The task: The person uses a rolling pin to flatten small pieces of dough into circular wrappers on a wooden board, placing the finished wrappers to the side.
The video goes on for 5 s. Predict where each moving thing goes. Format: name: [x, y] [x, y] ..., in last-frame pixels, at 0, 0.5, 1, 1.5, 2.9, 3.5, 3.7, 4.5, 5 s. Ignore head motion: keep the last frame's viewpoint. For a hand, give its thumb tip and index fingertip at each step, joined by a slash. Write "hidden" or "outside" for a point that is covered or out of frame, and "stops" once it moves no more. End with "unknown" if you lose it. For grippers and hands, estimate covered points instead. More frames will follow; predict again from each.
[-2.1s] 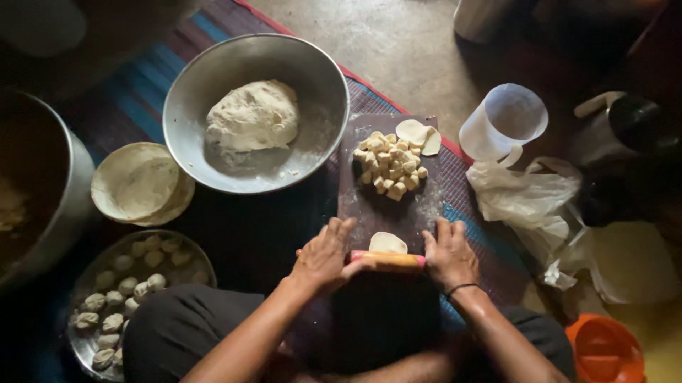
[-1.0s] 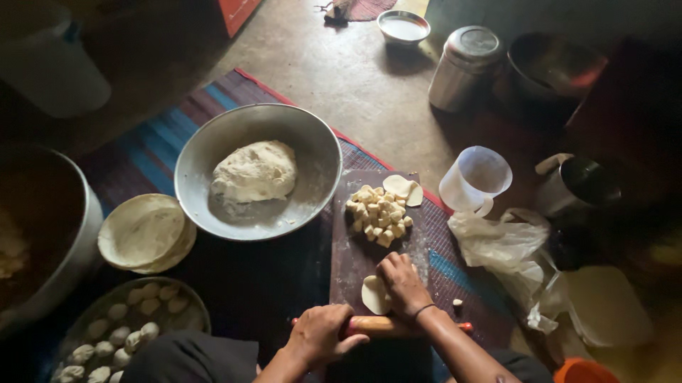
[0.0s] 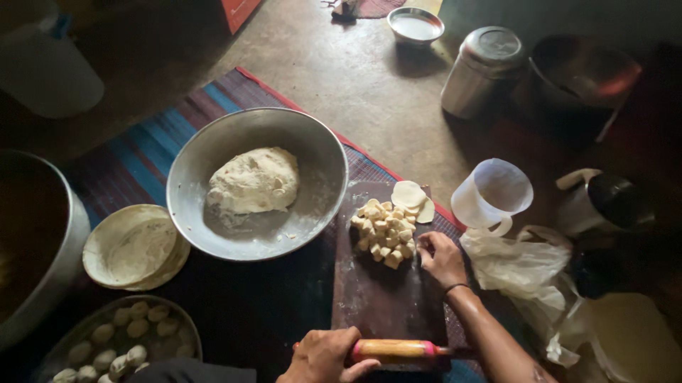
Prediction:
wooden rolling pin with red handles: [392, 349] [384, 359] [364, 374] [386, 325] [389, 361] [381, 353] [391, 328] [387, 331] [383, 352]
small piece of dough: [420, 244] [410, 265] [399, 289] [386, 315] [387, 317] [381, 318] [384, 313] [381, 311] [375, 312]
left hand: [375, 364]/[352, 349] [366, 374]/[345, 352] [363, 373]/[350, 364] [370, 314]/[354, 272] [370, 375]/[350, 350] [358, 370]/[344, 348] [366, 320]/[347, 284] [368, 339]/[349, 301] [364, 366]/[343, 348]
right hand: [422, 247]/[423, 236] [363, 294]/[347, 267] [325, 317]/[325, 281] [423, 290]/[441, 268] [388, 301]/[388, 290] [411, 309]/[417, 300] [429, 301]/[438, 282] [427, 308]/[441, 285] [379, 295]/[380, 286]

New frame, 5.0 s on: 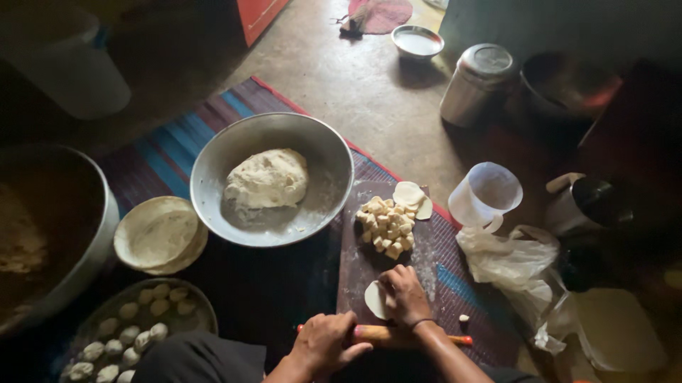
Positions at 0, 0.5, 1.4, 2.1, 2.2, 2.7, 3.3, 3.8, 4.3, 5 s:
wooden rolling pin with red handles: [384, 334] [389, 336] [386, 331] [387, 331] [386, 334] [381, 330] [368, 348] [381, 310] [387, 316] [386, 307]
small piece of dough: [376, 299] [418, 228] [413, 198] stops
small piece of dough: hidden hidden hidden hidden [395, 283] [413, 257] stops
left hand: [367, 347]/[348, 331] [370, 346]/[350, 333] [369, 346]/[350, 330] [369, 347]/[350, 330] [370, 344]/[351, 330] [370, 347]/[349, 333] [365, 360]/[350, 337] [367, 330]/[345, 314] [377, 294]/[358, 250] [374, 296]/[360, 257]
right hand: [380, 287]/[381, 278] [422, 228]/[418, 224] [390, 304]/[386, 293] [382, 295]/[387, 286] [387, 287]/[392, 279] [375, 304]/[377, 294] [328, 301]/[330, 262] [418, 281]/[426, 268] [421, 289]/[436, 270] [423, 283]/[438, 263]

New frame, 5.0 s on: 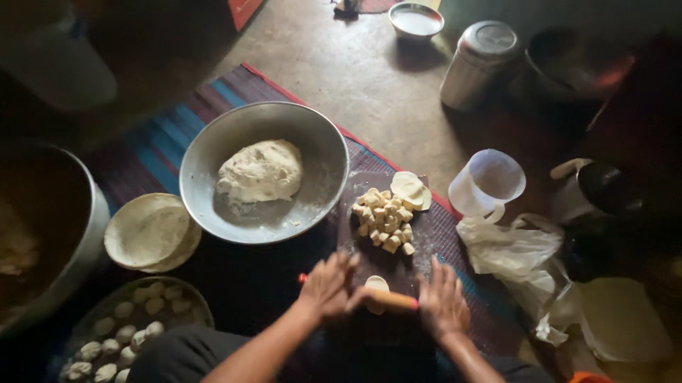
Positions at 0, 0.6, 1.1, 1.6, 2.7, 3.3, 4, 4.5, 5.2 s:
wooden rolling pin with red handles: [386, 298] [384, 331] [388, 337] [387, 338] [387, 288] [382, 312] [381, 334] [388, 330] [387, 338]
small piece of dough: [376, 289] [381, 289] [390, 298] [388, 303] [378, 305] [375, 292] [367, 297] [406, 188] [409, 192]
small piece of dough: [408, 248] [408, 248] [408, 248] [408, 248] [408, 248] [408, 248] [408, 248] [408, 248] [385, 307]
left hand: [373, 286]/[359, 249] [369, 345]/[349, 331] [369, 349]/[350, 332] [368, 352]/[349, 335] [367, 265]/[348, 230] [364, 320]/[346, 296] [363, 346]/[345, 330] [367, 340]/[349, 325] [367, 347]/[347, 330]
right hand: [423, 274]/[438, 254] [383, 280]/[389, 273] [402, 290]/[404, 276] [395, 294]/[397, 289] [419, 270]/[437, 248] [419, 293]/[431, 270] [378, 293]/[376, 278] [426, 209]/[419, 202] [396, 317]/[382, 289]

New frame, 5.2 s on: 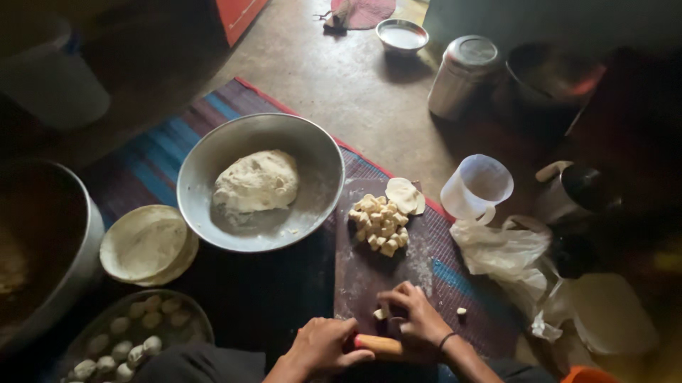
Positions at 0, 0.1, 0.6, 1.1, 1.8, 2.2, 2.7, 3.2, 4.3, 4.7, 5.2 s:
wooden rolling pin with red handles: [386, 346] [385, 352] [381, 352] [381, 318] [387, 321] [385, 319] [378, 369] [377, 333] [381, 351] [380, 350] [387, 348]
small piece of dough: [380, 314] [377, 316] [376, 313] [376, 310] [381, 301] [377, 300] [374, 323] [375, 318] [365, 311] [381, 314] [393, 198]
left hand: [365, 357]/[343, 341] [365, 360]/[343, 343] [367, 361]/[347, 340] [362, 292]/[335, 257] [369, 299]/[353, 258] [369, 327]/[348, 296] outside/[340, 370] [363, 349]/[339, 333] [364, 363]/[341, 350] [362, 362]/[342, 348] [366, 357]/[347, 349]
right hand: [391, 322]/[375, 295] [373, 299]/[369, 277] [326, 290]/[331, 259] [409, 278]/[421, 258] [417, 289]/[431, 267] [419, 291]/[433, 268] [372, 304]/[379, 300] [409, 305]/[416, 300] [379, 300]/[372, 280] [387, 289]/[383, 279] [397, 230]/[390, 214]

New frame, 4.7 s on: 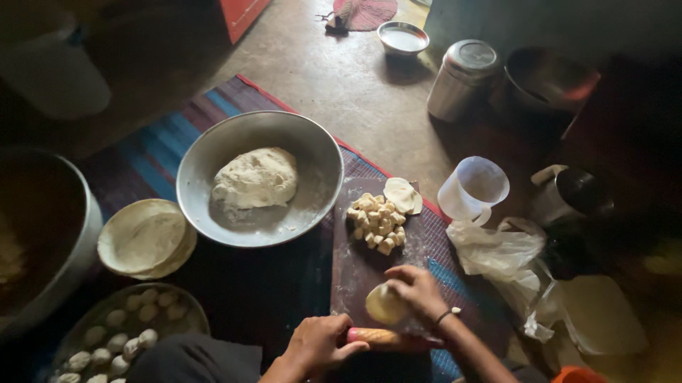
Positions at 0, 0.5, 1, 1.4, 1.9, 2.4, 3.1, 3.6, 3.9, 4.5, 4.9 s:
wooden rolling pin with red handles: [384, 337] [389, 336] [387, 335] [381, 338] [369, 347] [383, 298] [384, 311] [378, 303] [373, 333] [375, 316] [386, 290]
small piece of dough: [385, 303] [399, 194] stops
small piece of dough: hidden hidden [394, 241] [389, 255] [383, 273] [377, 290] [380, 292] [372, 283] [369, 303] [373, 300] [382, 304]
left hand: [366, 348]/[347, 334] [369, 343]/[351, 336] [369, 344]/[351, 338] [363, 345]/[344, 335] [368, 355]/[348, 341] [364, 290]/[352, 248] [366, 296]/[358, 253] [359, 319]/[340, 300] [357, 345]/[339, 328] [358, 330]/[340, 309] [364, 277]/[346, 239]
right hand: [391, 282]/[387, 273] [402, 226]/[396, 210] [394, 243]/[395, 237] [346, 278]/[345, 261] [325, 288]/[331, 257] [416, 272]/[431, 252] [413, 280]/[431, 258] [410, 285]/[424, 263] [370, 289]/[370, 277] [407, 289]/[410, 287] [418, 269]/[433, 255]

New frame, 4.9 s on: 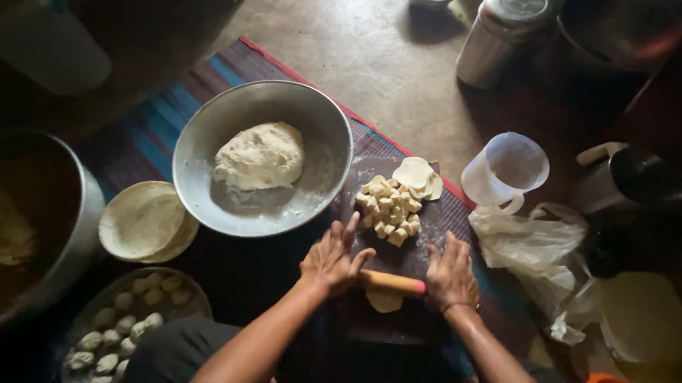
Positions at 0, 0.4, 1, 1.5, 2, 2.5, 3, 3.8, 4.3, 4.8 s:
wooden rolling pin with red handles: [390, 281] [386, 279] [374, 341] [381, 345] [386, 342] [389, 341] [386, 339] [382, 346] [362, 348] [386, 289]
small piece of dough: [384, 298] [380, 305] [365, 298] [360, 308] [380, 295] [409, 183] stops
small piece of dough: hidden hidden hidden hidden hidden hidden [414, 238] [379, 302] [382, 291] [386, 279]
left hand: [366, 267]/[347, 224] [366, 252]/[346, 209] [360, 353]/[343, 334] [362, 355]/[340, 338] [362, 353]/[342, 338] [366, 353]/[345, 337] [364, 350]/[345, 335] [360, 348]/[340, 330] [363, 361]/[343, 338] [369, 308]/[346, 268]
right hand: [428, 259]/[446, 244] [429, 247]/[449, 231] [387, 290]/[378, 258] [374, 280]/[378, 275] [398, 265]/[395, 261] [415, 223]/[417, 215] [413, 246]/[417, 232] [383, 306]/[372, 287] [326, 294]/[332, 254] [428, 271]/[445, 255]

